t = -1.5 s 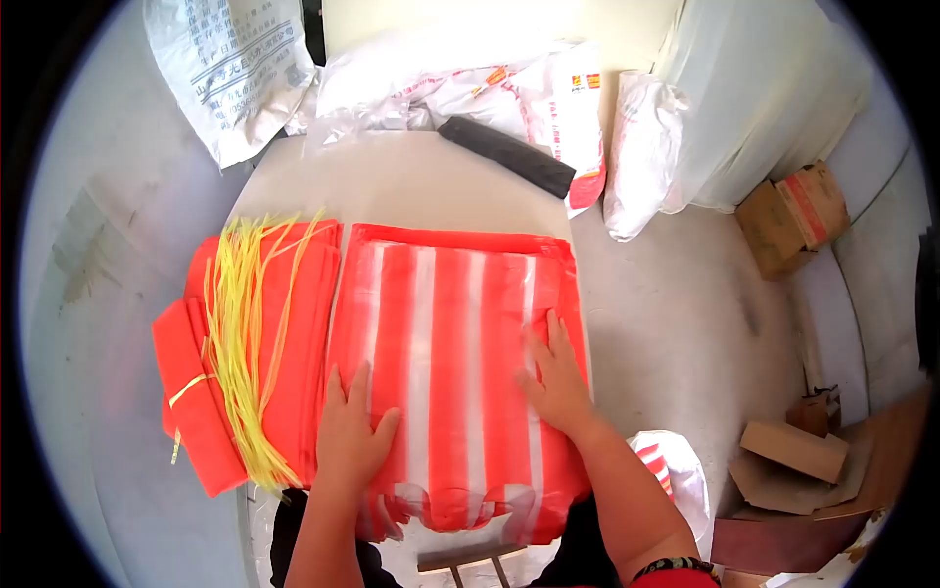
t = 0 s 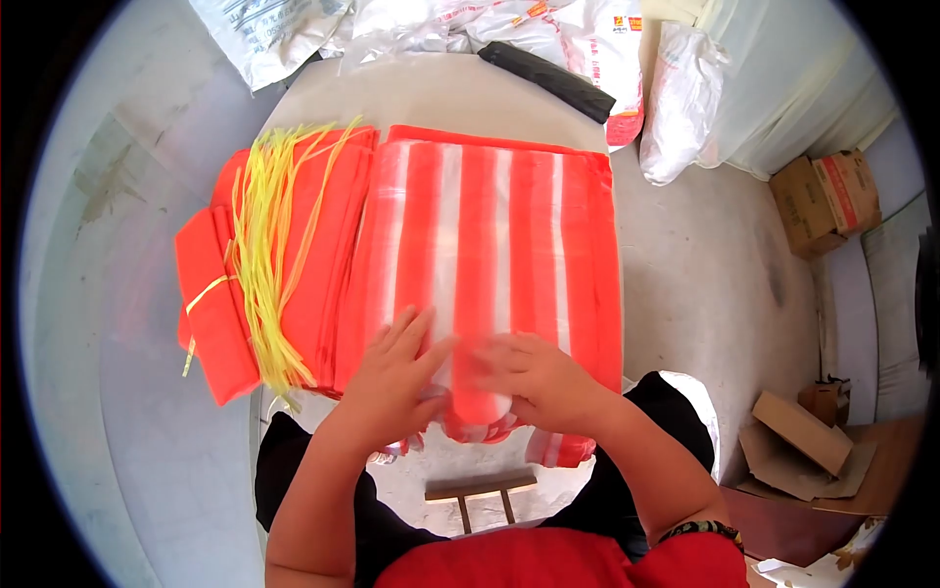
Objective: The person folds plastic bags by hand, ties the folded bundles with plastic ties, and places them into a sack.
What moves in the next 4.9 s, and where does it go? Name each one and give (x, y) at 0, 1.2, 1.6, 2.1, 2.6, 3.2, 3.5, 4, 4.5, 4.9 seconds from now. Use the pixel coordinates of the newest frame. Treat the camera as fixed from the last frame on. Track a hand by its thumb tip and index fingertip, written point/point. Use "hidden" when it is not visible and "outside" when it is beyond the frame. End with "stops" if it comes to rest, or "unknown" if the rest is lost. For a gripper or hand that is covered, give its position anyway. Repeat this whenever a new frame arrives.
red and white striped plastic bag bundle: (477, 279) (448, 265) (459, 280) (454, 278) (458, 271) (468, 273) (473, 272) stops
left hand: (437, 397)/(453, 341) (337, 320)/(332, 295) (374, 412)/(372, 343) (383, 394)/(390, 345) (377, 372)/(383, 371) (401, 362)/(379, 339) (462, 390)/(480, 363) (450, 393)/(480, 372) (441, 400)/(484, 372) (453, 398)/(475, 371)
right hand: (502, 400)/(476, 380) (514, 324)/(497, 315) (497, 358)/(484, 358) (405, 442)/(378, 436) (451, 373)/(453, 341) (494, 364)/(491, 344) (498, 370)/(494, 348) (509, 404)/(501, 395) (499, 393)/(497, 386) (499, 386)/(496, 367)

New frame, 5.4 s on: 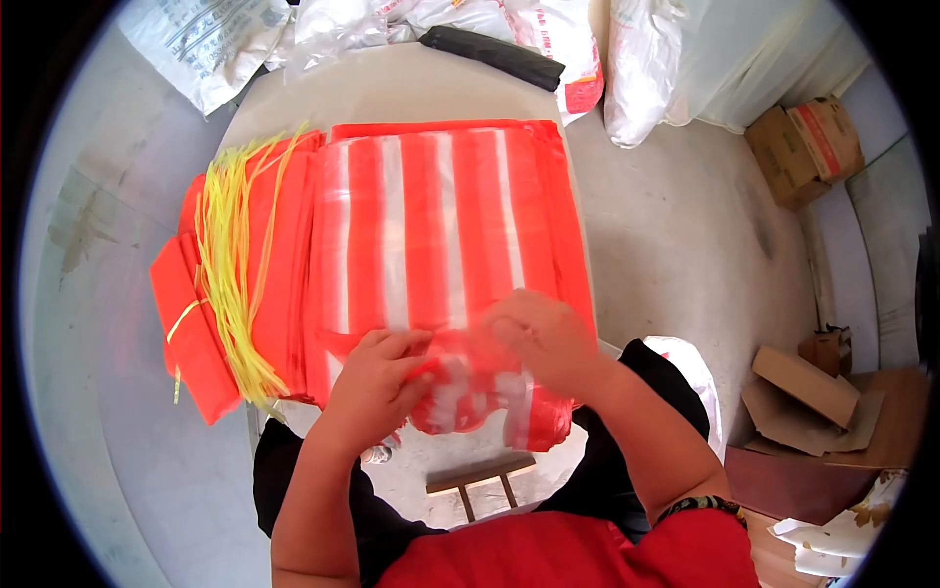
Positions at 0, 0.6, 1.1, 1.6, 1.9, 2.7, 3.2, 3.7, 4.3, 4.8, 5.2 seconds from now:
red and white striped plastic bag bundle: (430, 257) (445, 255) (440, 263) (428, 262) (420, 262) (411, 255) (420, 257) (423, 250) stops
left hand: (423, 374)/(431, 355) (401, 351)/(410, 343) (424, 387)/(439, 362) (432, 399)/(452, 366) (423, 405)/(437, 378) (414, 402)/(438, 374) (419, 405)/(432, 386) (427, 386)/(437, 370) (437, 357)/(424, 349) (421, 379)/(428, 344) (402, 363)/(416, 335)
right hand: (493, 325)/(489, 321) (563, 311)/(553, 277) (568, 440)/(533, 418) (489, 347)/(472, 348) (463, 325)/(451, 339) (457, 340)/(447, 299) (457, 342)/(445, 310) (447, 348)/(429, 324) (470, 376)/(453, 366) (476, 373)/(454, 355) (477, 356)/(451, 336)

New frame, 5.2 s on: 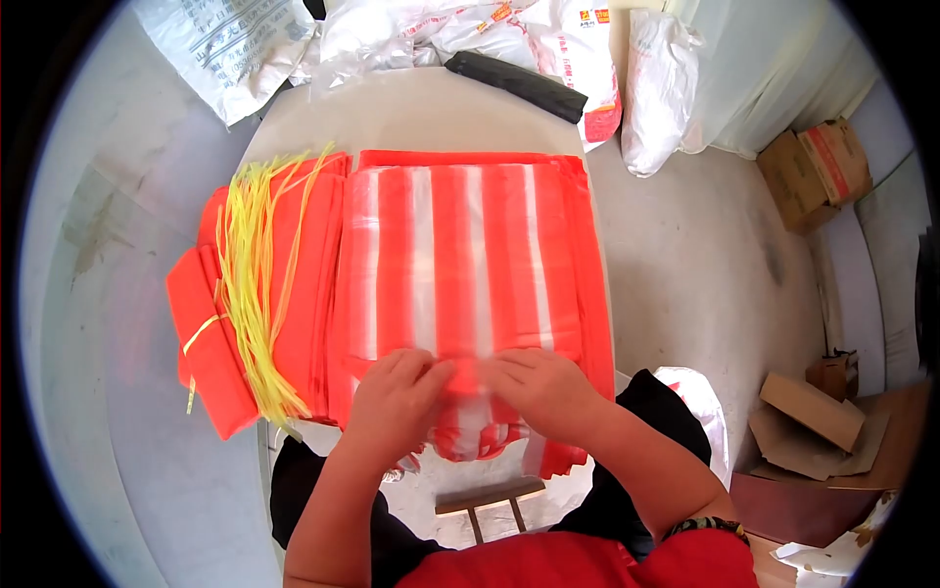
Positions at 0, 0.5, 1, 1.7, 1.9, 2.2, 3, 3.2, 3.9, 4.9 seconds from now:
red and white striped plastic bag bundle: (452, 282) (463, 319) (464, 318) (474, 317) (473, 315) (470, 307) (482, 348) (483, 346) (478, 342) (482, 337)
left hand: (430, 393)/(445, 368) (393, 403)/(384, 376) (381, 373)/(370, 354) (376, 408)/(385, 365) (364, 398)/(384, 363) (364, 390)/(382, 360) (356, 340)/(357, 344) (359, 336)/(356, 338) (425, 398)/(440, 346) (425, 380)/(425, 324)
right hand: (504, 389)/(480, 370) (521, 364)/(513, 358) (556, 353)/(551, 324) (573, 394)/(563, 365) (578, 385)/(561, 363) (582, 367)/(570, 356) (588, 333)/(584, 317) (584, 335)/(579, 323) (527, 390)/(511, 341) (528, 334)/(523, 290)

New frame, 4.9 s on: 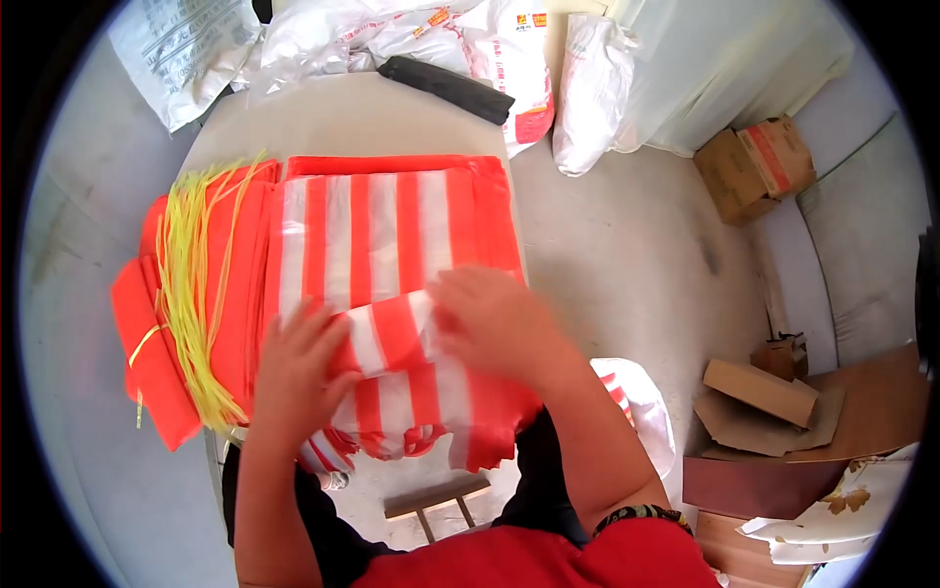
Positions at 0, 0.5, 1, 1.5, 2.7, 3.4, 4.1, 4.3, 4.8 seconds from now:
red and white striped plastic bag bundle: (397, 332) (407, 327) (409, 325) (410, 331) (405, 346) (411, 345) (411, 340) (415, 342) (431, 350)
left hand: (348, 378)/(343, 322) (362, 363)/(374, 316) (355, 350)/(370, 315) (347, 345)/(367, 322) (377, 366)/(355, 298) (367, 354)/(362, 277) (395, 353)/(368, 273) (408, 350)/(375, 273) (410, 373)/(419, 304)
right hand: (440, 328)/(432, 285) (496, 341)/(487, 276) (510, 322)/(512, 279) (485, 349)/(467, 307) (425, 351)/(413, 322) (393, 359)/(385, 314) (393, 359)/(389, 321) (412, 317)/(405, 297) (427, 316)/(437, 290)

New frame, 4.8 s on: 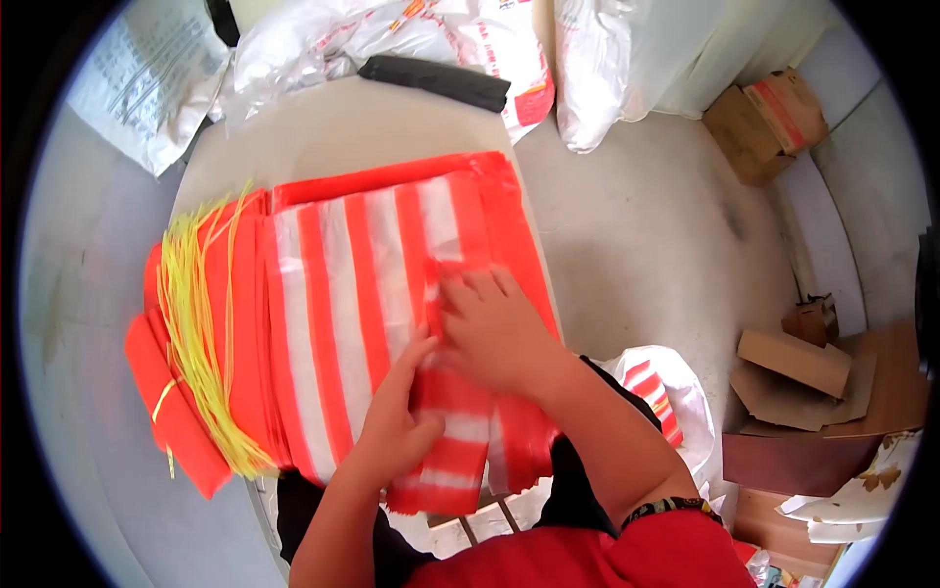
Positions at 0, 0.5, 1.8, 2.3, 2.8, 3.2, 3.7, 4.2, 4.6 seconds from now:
red and white striped plastic bag bundle: (452, 385) (469, 381) (457, 370) (454, 378) (454, 396) (412, 375) (407, 370) (402, 375) (399, 378)
left hand: (432, 414)/(433, 338) (438, 417)/(467, 362) (479, 475)/(489, 432) (428, 485)/(434, 456) (424, 461)/(406, 412) (401, 439)/(392, 397) (428, 453)/(430, 440) (399, 432)/(379, 391) (356, 424)/(326, 382)
right hand: (443, 347)/(451, 316) (468, 320)/(461, 309) (431, 324)/(426, 270) (436, 318)/(427, 273) (470, 397)/(466, 348) (439, 369)/(435, 304) (405, 405)/(423, 302) (392, 382)/(431, 290) (389, 390)/(425, 295)

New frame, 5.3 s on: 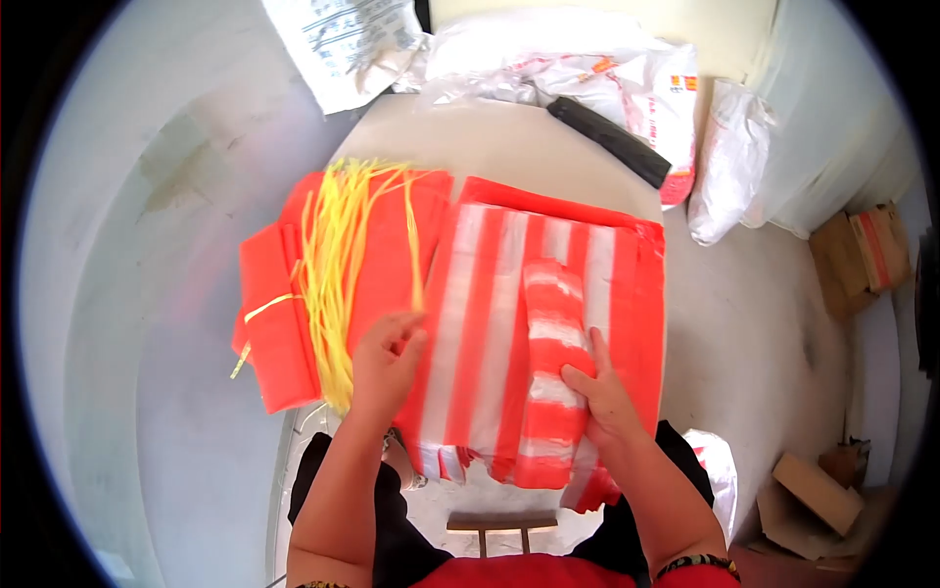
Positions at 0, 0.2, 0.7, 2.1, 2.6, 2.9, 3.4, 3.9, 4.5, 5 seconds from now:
red and white striped plastic bag bundle: (554, 373) (553, 386) (588, 399) (617, 388) (607, 390) (619, 389) (612, 394) (602, 390) (590, 395) (583, 389)
yellow plastic tie: (414, 257) (480, 304) (499, 340) (588, 377) (572, 354) (579, 365) (579, 368) (595, 390) (588, 383) (582, 380)
left hand: (425, 335)/(426, 319) (501, 387)/(526, 400) (572, 402)/(567, 420) (582, 408)/(576, 369) (542, 375)/(541, 371) (584, 395)/(597, 383) (572, 383)/(568, 380) (590, 391)/(586, 389) (556, 379)/(541, 379) (553, 381)/(533, 389)
right hand: (562, 366)/(585, 331) (564, 376)/(566, 341) (599, 398)/(617, 353) (638, 385)/(617, 371) (589, 392)/(578, 373) (583, 396)/(578, 384) (593, 383)/(592, 376) (609, 393)/(610, 383) (617, 390)/(612, 367) (610, 389)/(617, 391)

